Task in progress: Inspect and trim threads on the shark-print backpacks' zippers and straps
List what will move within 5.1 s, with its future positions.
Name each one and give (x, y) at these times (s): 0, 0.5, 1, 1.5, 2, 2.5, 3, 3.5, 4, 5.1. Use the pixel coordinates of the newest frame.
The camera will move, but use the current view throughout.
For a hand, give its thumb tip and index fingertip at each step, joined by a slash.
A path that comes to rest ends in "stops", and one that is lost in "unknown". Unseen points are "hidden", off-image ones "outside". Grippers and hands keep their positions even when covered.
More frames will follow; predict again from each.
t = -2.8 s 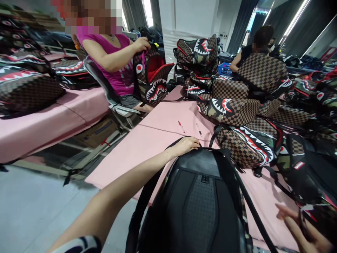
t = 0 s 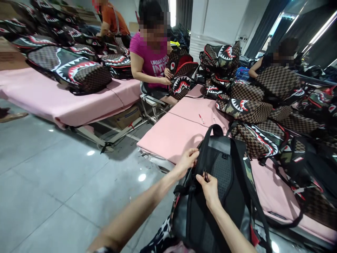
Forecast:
small black thread snips: (206, 176) (211, 155) (207, 152) (206, 153) (207, 153) (205, 153) (206, 149) (222, 151) (219, 166) (248, 230)
left hand: (201, 151)/(201, 153) (200, 157)/(200, 153) (201, 158)/(199, 154) (201, 158)/(200, 155) (201, 158)/(200, 155) (200, 158)/(199, 155) (199, 158)/(197, 155) (205, 167)/(204, 162) (205, 169)/(201, 160) (187, 180)/(186, 169)
right hand: (196, 175)/(197, 178) (209, 161)/(212, 153) (210, 155)/(208, 151) (211, 155)/(209, 151) (211, 155)/(209, 152) (210, 154)/(207, 151) (210, 151)/(207, 149) (223, 157)/(223, 153) (222, 166)/(219, 161) (240, 229)/(239, 223)

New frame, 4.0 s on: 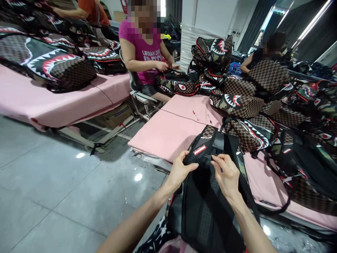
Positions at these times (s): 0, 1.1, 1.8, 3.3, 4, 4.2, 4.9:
shark-print checkered backpack with red lining: (207, 191) (209, 187) (212, 183) (222, 193) (220, 193) (219, 198) (219, 199)
small black thread snips: (212, 162) (241, 220) outside hidden hidden hidden (233, 161)
left hand: (198, 165)/(194, 156) (181, 176)/(180, 166) (169, 234)/(176, 210) (198, 195)/(197, 188) (198, 196)/(200, 190) (197, 198)/(194, 188) (226, 154)/(221, 157)
right hand: (215, 161)/(212, 157) (233, 219)/(233, 214) outside (257, 232)/(253, 236) (253, 232)/(251, 236) (256, 241)/(253, 242) (236, 162)/(234, 162)

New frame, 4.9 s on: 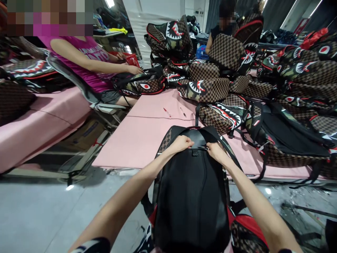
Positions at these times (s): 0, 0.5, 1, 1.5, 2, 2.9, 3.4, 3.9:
small black thread snips: (203, 148) (203, 183) (204, 179) (206, 156) (203, 153) hidden hidden hidden
left hand: (194, 143)/(191, 148) (197, 150)/(193, 152) (195, 165)/(193, 163) (193, 158)/(195, 160) (193, 158)/(195, 160) (199, 155)/(200, 154) (196, 157)/(197, 158) (195, 155)/(196, 157)
right hand: (206, 148)/(205, 149) (203, 173)/(207, 176) (204, 173)/(207, 176) (207, 162)/(205, 152) (203, 153)/(202, 155) (212, 152)/(208, 154) (207, 154)/(205, 154) (206, 154)/(204, 153)

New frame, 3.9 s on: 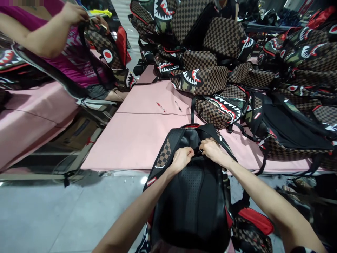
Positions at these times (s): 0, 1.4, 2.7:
shark-print checkered backpack with red lining: (191, 188) (191, 193) (181, 202)
left hand: (192, 154)/(193, 156) (189, 238)/(194, 228) outside
right hand: (203, 152)/(202, 152) (216, 202)/(215, 192) (195, 229)/(196, 225)

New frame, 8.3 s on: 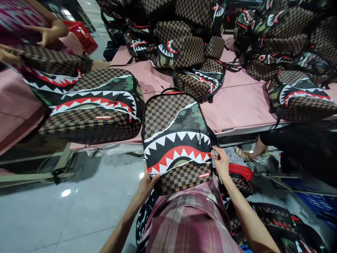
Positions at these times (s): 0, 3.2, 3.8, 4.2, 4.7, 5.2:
shark-print checkered backpack with red lining: (177, 143) (177, 125) (180, 125) (181, 142) (181, 143) (181, 146)
small black thread snips: hidden (217, 111) (215, 111) (233, 119) (219, 157) (210, 170)

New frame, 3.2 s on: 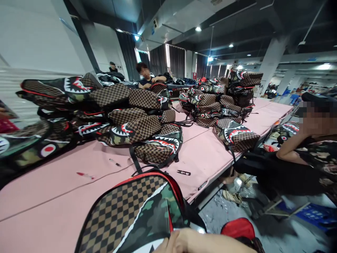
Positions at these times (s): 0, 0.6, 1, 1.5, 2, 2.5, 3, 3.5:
shark-print checkered backpack with red lining: (138, 218) (144, 212) outside (148, 252) outside outside outside outside
small black thread snips: (184, 172) (182, 172) (199, 179) (200, 252) outside hidden hidden hidden

